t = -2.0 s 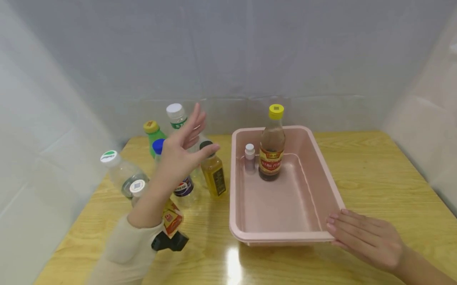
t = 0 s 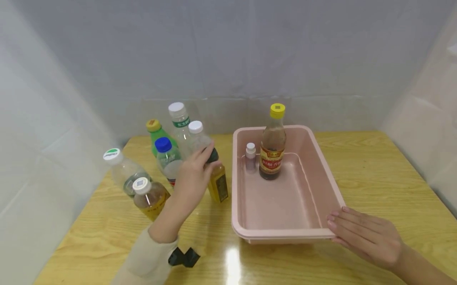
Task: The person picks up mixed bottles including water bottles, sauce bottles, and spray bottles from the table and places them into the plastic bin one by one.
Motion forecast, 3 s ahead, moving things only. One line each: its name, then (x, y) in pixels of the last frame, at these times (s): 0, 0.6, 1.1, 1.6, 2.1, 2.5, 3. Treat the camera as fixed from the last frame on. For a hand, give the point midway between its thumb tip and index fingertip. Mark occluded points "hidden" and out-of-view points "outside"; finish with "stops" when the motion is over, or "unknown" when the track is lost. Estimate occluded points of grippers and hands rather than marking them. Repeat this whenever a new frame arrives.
small oil bottle with dark green cap: (216, 176) (214, 177) (214, 179) (213, 175) (213, 164) (212, 152) hidden
left hand: (213, 151) (212, 155) (210, 155) (206, 150) (205, 139) (204, 124) unknown

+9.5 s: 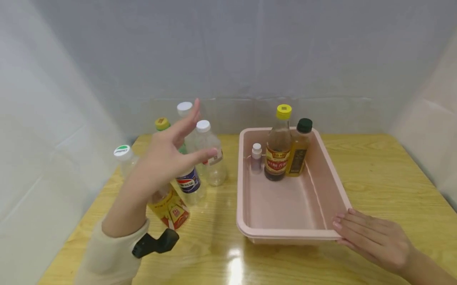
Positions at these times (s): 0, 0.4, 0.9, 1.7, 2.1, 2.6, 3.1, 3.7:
white-capped bottle with yellow and red label: (167, 203) (167, 203) (167, 203) (167, 203) (169, 205) (176, 209) (187, 203) (192, 200)
left hand: (205, 127) (177, 135) (152, 150) (152, 172) (156, 179) (164, 185) (172, 179) (179, 171)

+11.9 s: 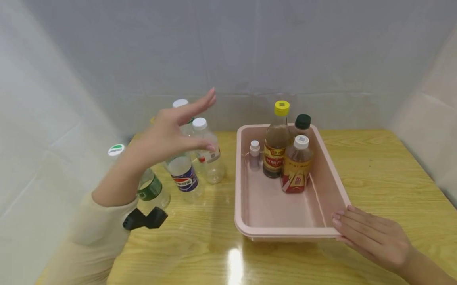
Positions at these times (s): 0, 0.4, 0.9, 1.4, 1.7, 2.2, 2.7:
Pepsi bottle with blue cap: (182, 170) (182, 170) (182, 170) (182, 170) (182, 170) (182, 173) (187, 180)
left hand: (210, 122) (177, 124) (167, 128) (173, 139) (175, 143) (173, 141) (179, 148)

